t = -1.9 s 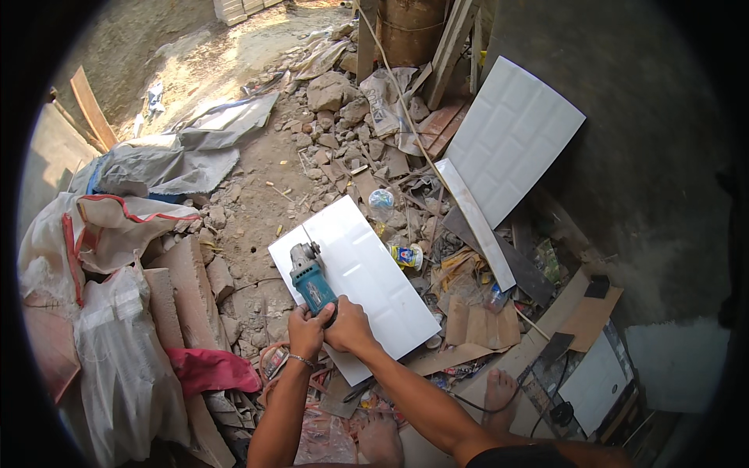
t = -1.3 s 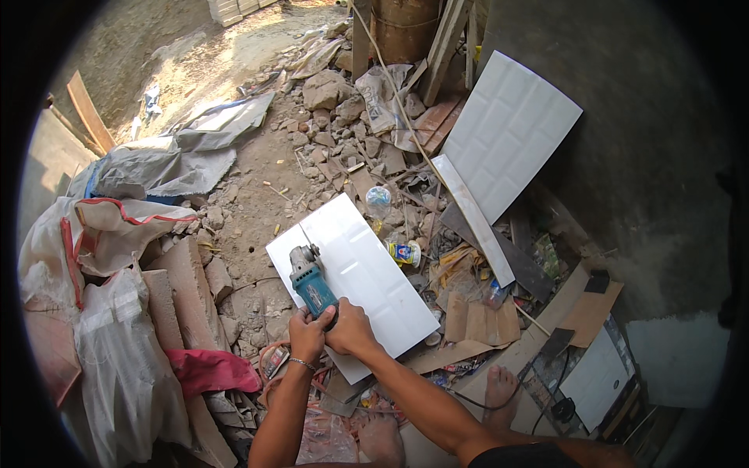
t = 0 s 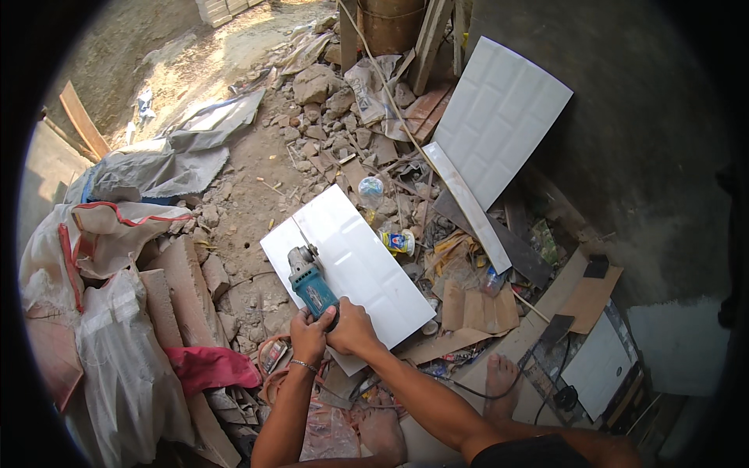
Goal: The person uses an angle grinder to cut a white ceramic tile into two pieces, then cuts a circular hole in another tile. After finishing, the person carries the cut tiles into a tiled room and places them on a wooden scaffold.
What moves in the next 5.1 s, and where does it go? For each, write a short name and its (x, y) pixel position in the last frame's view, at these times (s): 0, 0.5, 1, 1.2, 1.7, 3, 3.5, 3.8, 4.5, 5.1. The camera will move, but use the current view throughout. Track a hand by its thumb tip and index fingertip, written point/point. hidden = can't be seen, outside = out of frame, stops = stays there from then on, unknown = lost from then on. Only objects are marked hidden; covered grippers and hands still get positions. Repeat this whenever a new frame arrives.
teal angle grinder: (312, 287) (314, 290) (316, 293) (317, 296) (320, 300) (329, 312) (332, 317) (335, 320) stops
left hand: (330, 306)/(327, 303) (332, 310)/(329, 307) (335, 315)/(332, 312) (337, 318)/(333, 314) (340, 323)/(334, 318) (349, 333)/(344, 329) (354, 339)/(348, 336) (357, 342)/(350, 338) (355, 345)/(349, 341) (350, 337)/(346, 336)
right hand: (325, 329)/(342, 312) (327, 332)/(344, 315) (330, 338)/(346, 318) (332, 340)/(348, 321) (335, 344)/(351, 325) (343, 351)/(359, 337) (347, 358)/(364, 340) (350, 361)/(365, 344) (353, 366)/(367, 347) (356, 372)/(369, 350)

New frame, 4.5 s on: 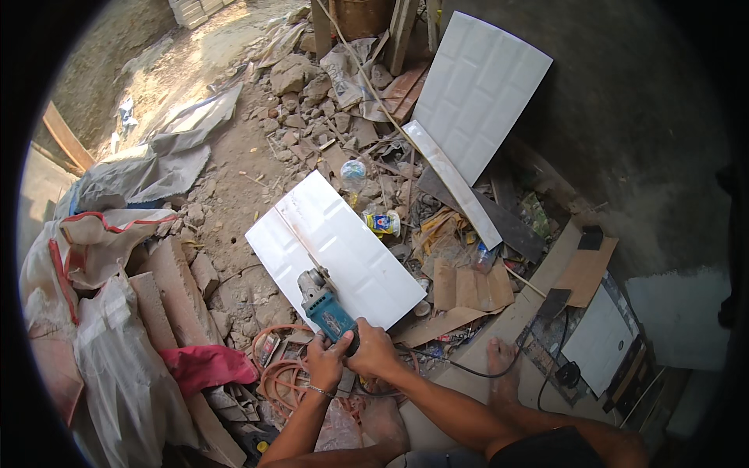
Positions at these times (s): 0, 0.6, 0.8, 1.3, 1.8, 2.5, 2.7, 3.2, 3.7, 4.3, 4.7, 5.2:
teal angle grinder: (325, 310) (328, 312) (329, 314) (331, 316) (335, 301) (383, 266) (382, 262) (382, 261) (332, 271) (306, 284) stops
white ceramic tile with cut line: (332, 260) (332, 260) (332, 260) (332, 260) (332, 260) (342, 259) (343, 257) (328, 236) (326, 229) (311, 233) stops
left hand: (347, 332)/(342, 328) (341, 324)/(338, 323) (342, 325)/(339, 325) (345, 328)/(342, 328) (272, 294)/(275, 296) (267, 234)/(268, 250) (268, 234)/(276, 250) (251, 217)/(263, 226) (254, 223)/(253, 230) (319, 294)/(317, 290) stops
right hand: (346, 353)/(360, 333) (351, 359)/(363, 336) (351, 360)/(364, 338) (354, 363)/(368, 339) (353, 348)/(363, 319) (383, 326)/(389, 297) (383, 325)/(391, 296) (385, 322)/(393, 295) (344, 325)/(355, 298) (322, 325)/(335, 301) stops

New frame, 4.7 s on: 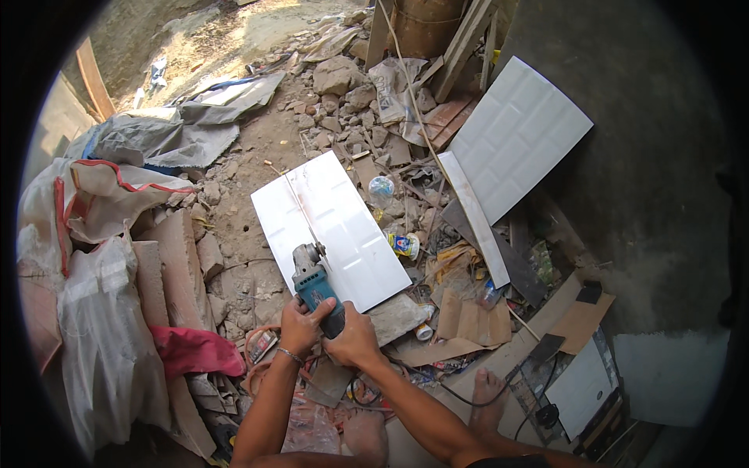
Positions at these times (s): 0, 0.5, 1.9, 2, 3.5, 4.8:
left hand: (330, 299)/(324, 298) (331, 304)/(322, 300) (329, 304)/(323, 304) (329, 304)/(323, 304) (332, 307)/(325, 306) (337, 311)/(330, 315)
right hand: (325, 335)/(343, 315) (324, 336)/(342, 316) (327, 342)/(342, 323) (327, 342)/(342, 322) (330, 346)/(345, 325) (336, 352)/(349, 331)

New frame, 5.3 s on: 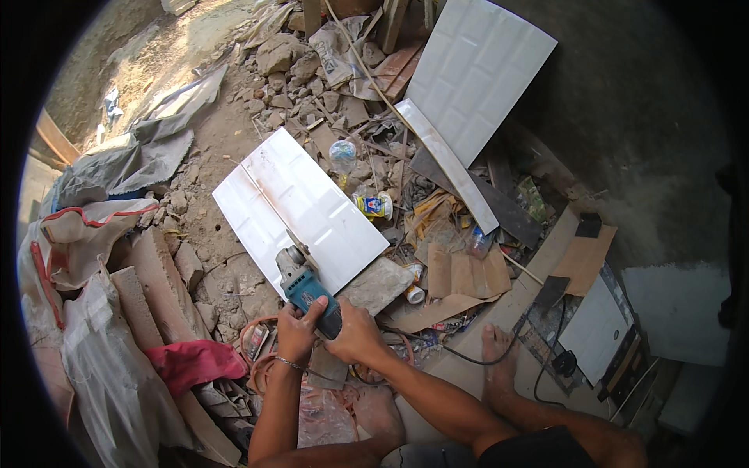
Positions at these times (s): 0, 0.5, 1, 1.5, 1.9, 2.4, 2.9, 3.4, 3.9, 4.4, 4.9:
teal angle grinder: (303, 288) (307, 290) (311, 297) (316, 301) (318, 304) (321, 308) (321, 310) (325, 313) (328, 317) stops
left hand: (323, 298)/(317, 300) (324, 301)/(319, 303) (330, 307)/(324, 307) (335, 312)/(328, 312) (338, 315)/(330, 314) (340, 319)/(333, 319) unknown
right hand: (332, 338)/(342, 313) (330, 341)/(343, 315) (337, 343)/(346, 316) (343, 349)/(353, 324) (347, 353)/(355, 327) (349, 357)/(358, 332) (350, 358)/(359, 332) (352, 360)/(362, 336) (353, 364)/(363, 337) (353, 365)/(364, 339) (359, 365)/(367, 341)

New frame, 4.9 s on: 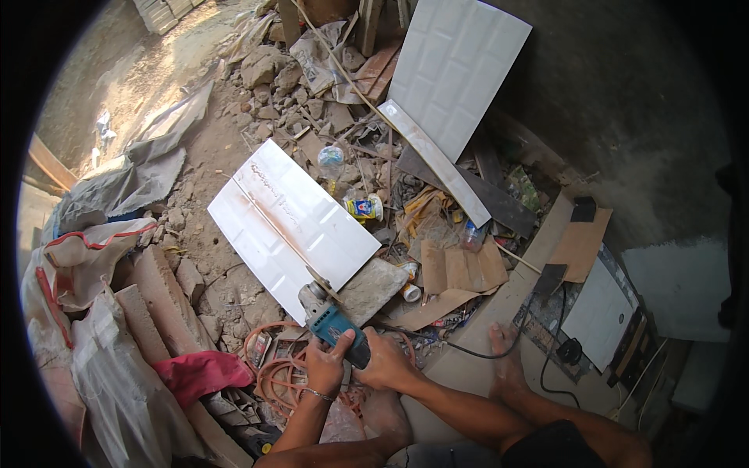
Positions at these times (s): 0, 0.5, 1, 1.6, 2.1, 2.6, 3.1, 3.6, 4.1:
teal angle grinder: (329, 323) (331, 323) (333, 325) (315, 316) (277, 288) (341, 234) (357, 235) (344, 232) (262, 235)
white ceramic tile with cut line: (291, 226) (291, 226) (291, 226) (291, 226) (291, 226) (294, 227) (301, 222) (315, 251) (313, 253)
left hand: (350, 332)/(343, 332) (351, 333)/(345, 335) (352, 334)/(347, 335) (336, 326)/(331, 324) (300, 300)/(292, 297) (268, 256)/(263, 269) (278, 253)/(275, 262) (302, 284)/(302, 288) (283, 288)/(283, 301)
right hand: (360, 366)/(368, 342) (363, 367)/(369, 343) (363, 369)/(371, 344) (351, 363)/(358, 335) (302, 333)/(314, 305) (343, 289)/(358, 261) (357, 289)/(367, 262) (349, 289)/(359, 263) (277, 278)/(290, 249)

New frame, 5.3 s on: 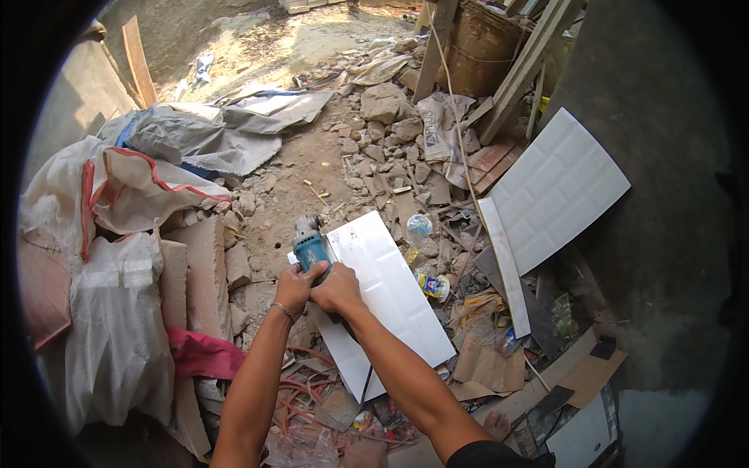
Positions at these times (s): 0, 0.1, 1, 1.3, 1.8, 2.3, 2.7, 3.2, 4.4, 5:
left hand: (323, 263)/(321, 266) (323, 263)/(320, 266) (322, 261)/(319, 266) (322, 262)/(319, 266) (322, 261)/(319, 265) (322, 261)/(320, 266) (323, 264)/(321, 270) (322, 266)/(320, 271) (326, 276)/(324, 281) (326, 277)/(325, 282)
right hand: (312, 291)/(330, 281) (312, 291)/(330, 281) (313, 290)/(329, 281) (306, 288)/(330, 282) (313, 289)/(329, 282) (312, 291)/(329, 282) (313, 293)/(331, 284) (314, 295)/(331, 286) (318, 306)/(335, 297) (317, 304)/(335, 300)

